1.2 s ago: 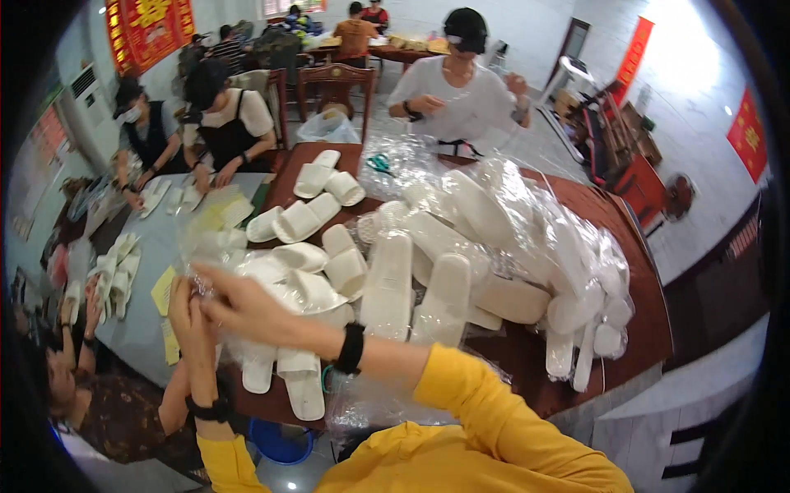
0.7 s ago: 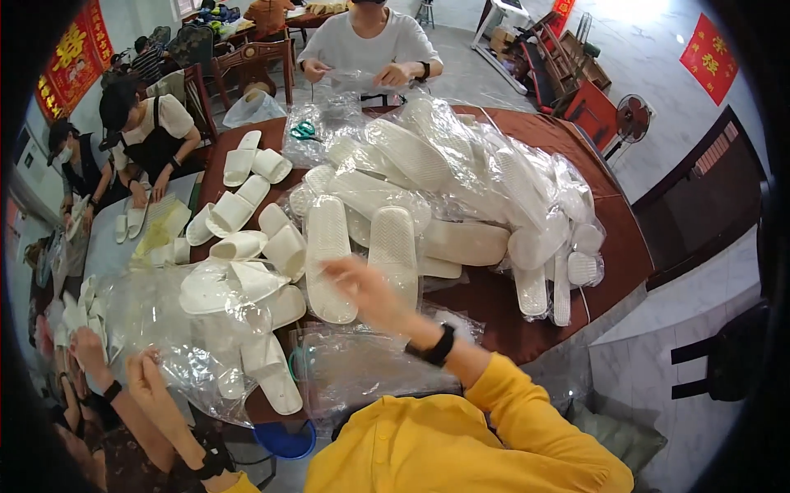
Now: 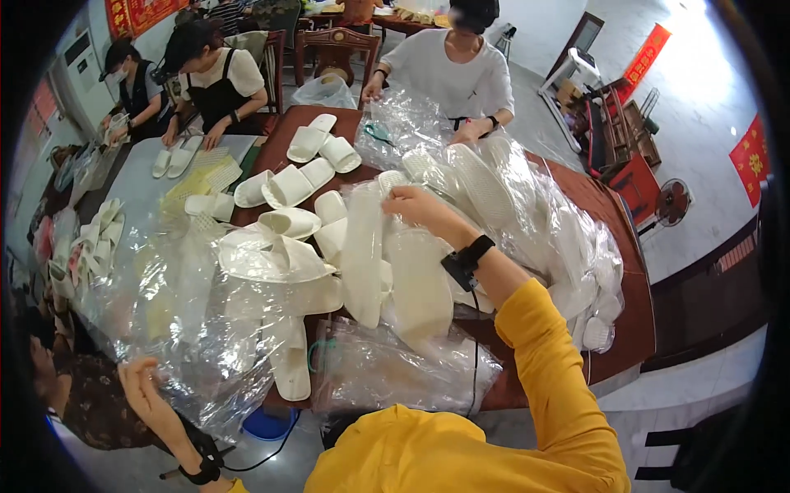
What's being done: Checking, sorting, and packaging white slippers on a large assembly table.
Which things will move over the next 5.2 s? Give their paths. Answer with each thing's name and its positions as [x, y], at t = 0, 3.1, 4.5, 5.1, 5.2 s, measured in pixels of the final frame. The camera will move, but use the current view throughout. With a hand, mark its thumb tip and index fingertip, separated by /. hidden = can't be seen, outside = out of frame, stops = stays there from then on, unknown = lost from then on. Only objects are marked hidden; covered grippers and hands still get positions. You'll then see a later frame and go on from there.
large clear plastic bag: [185, 314] [202, 407] [198, 436] [331, 344] [426, 349]
bagged pair of white slippers: [393, 265] [470, 245] stops
left hand: [142, 371]/[151, 365] [117, 478]/[102, 451] [188, 474]/[181, 454] [186, 491]/[143, 422] [268, 490]/[227, 417]
right hand: [385, 210]/[390, 214] [409, 378]/[394, 362] [396, 397]/[372, 359] [397, 382]/[380, 353] [391, 384]/[375, 356]

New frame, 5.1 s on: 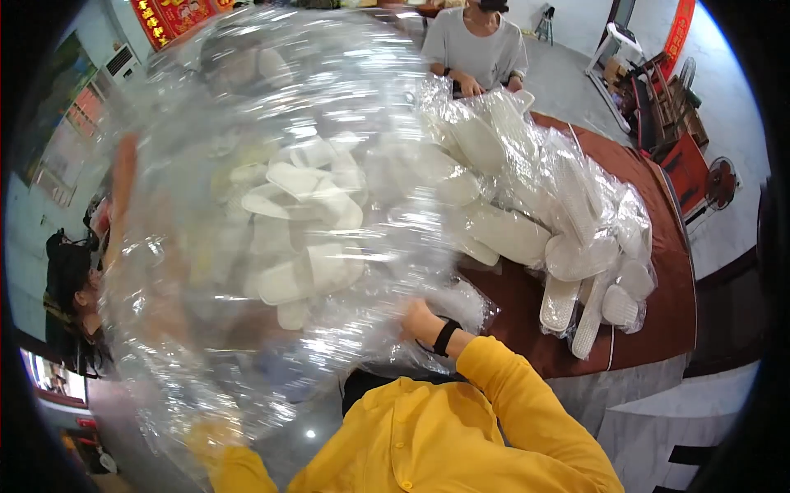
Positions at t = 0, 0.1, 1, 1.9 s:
large clear plastic bag: [272, 228] [332, 231] [411, 334] [418, 338]
left hand: [137, 295]/[138, 251] [179, 296]/[183, 250] [342, 314]/[355, 295] [346, 332]/[355, 294]
right hand: [396, 335]/[379, 302] [386, 333]/[370, 301] [457, 330]/[441, 308] [509, 308]/[507, 296]

